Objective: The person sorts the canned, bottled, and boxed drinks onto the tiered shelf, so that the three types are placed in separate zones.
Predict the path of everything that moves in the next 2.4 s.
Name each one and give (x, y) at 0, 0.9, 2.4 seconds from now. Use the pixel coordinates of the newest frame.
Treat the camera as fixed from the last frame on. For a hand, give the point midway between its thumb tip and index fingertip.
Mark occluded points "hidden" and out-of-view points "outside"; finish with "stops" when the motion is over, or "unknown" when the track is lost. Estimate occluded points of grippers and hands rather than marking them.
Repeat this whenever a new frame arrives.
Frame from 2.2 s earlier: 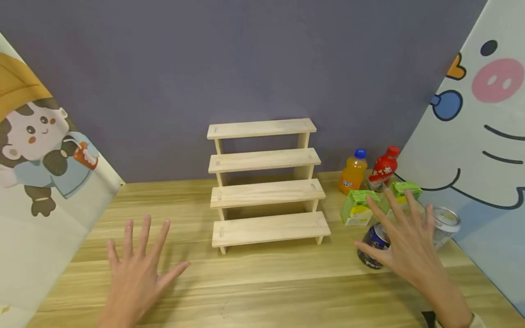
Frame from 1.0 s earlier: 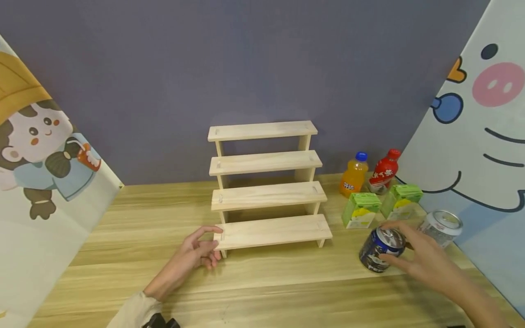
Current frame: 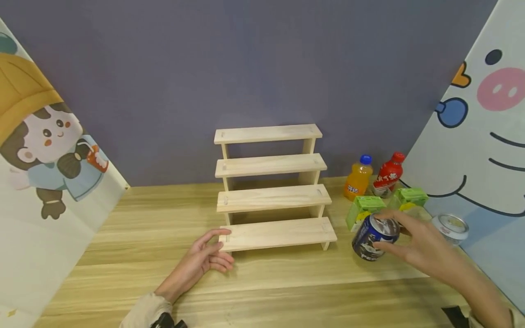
blue Pepsi can: (375, 238) (332, 170) (248, 113)
right hand: (378, 233) (335, 166) (242, 96)

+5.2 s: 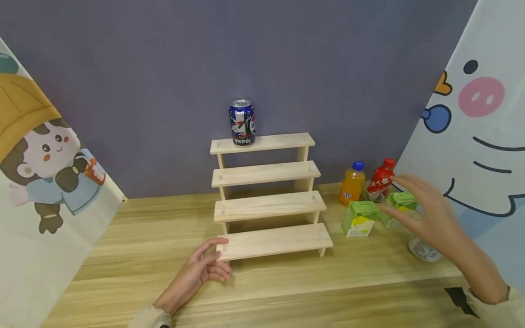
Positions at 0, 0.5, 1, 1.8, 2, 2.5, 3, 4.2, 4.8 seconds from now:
silver soda can: (426, 246) (426, 246) (417, 232) (414, 221) (414, 217) (407, 204) (396, 192) (356, 147) (319, 127)
right hand: (391, 195) (426, 215) (437, 228) (431, 219) (430, 215) (420, 201) (407, 186) (361, 140) (321, 115)

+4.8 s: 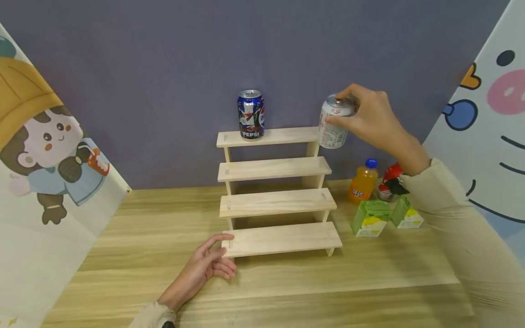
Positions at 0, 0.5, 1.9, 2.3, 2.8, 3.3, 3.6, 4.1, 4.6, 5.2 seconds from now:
silver soda can: (336, 122) (311, 113) (307, 112) stops
green and yellow juice box: (371, 219) (371, 219) (371, 219) (371, 219) (371, 219) (371, 219) (369, 220) (365, 213) (362, 207) (363, 189)
right hand: (336, 108) (310, 97) (336, 113) (356, 152) (370, 198) (373, 212) (373, 212) (370, 206) (367, 201) (367, 181)

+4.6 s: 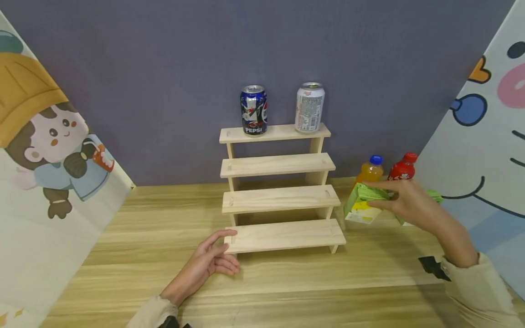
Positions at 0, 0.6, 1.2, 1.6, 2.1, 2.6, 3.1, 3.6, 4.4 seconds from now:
green and yellow juice box: (366, 203) (367, 185) (336, 159) (293, 150) (259, 148) stops
right hand: (371, 197) (371, 177) (339, 149) (292, 138) (255, 134) (255, 133) (279, 140) (300, 147) (348, 166)

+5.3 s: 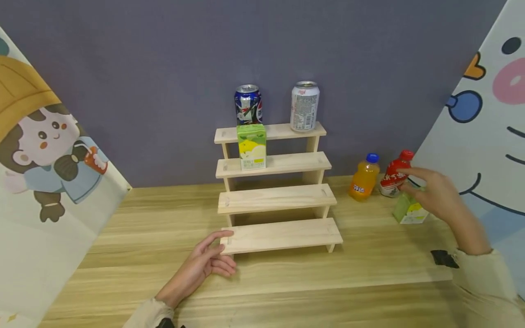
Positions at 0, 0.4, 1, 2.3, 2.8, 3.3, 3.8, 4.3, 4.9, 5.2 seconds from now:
green and yellow juice box: (412, 207) (415, 206) (414, 205) (399, 201) (375, 183) (357, 158) (320, 142) (308, 143) stops
right hand: (405, 180) (413, 194) (415, 194) (406, 193) (386, 174) (366, 150) (324, 130) (310, 129) stops

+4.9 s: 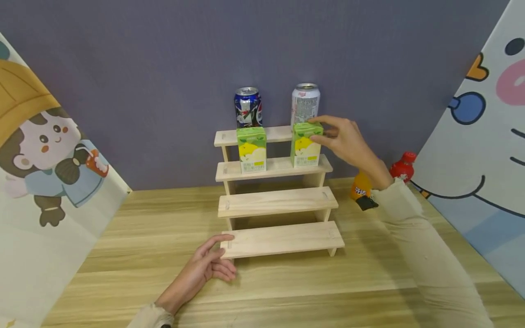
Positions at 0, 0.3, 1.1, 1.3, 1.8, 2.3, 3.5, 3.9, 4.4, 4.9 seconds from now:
orange Fanta bottle with blue cap: (362, 185) (362, 185) (362, 185) (362, 185) (362, 185) (362, 181) (362, 175) (347, 175) (296, 178) (261, 181)
right hand: (312, 128) (312, 129) (358, 151) (369, 157) (370, 164) (371, 167) (370, 158) (359, 156) (312, 158) (268, 163)

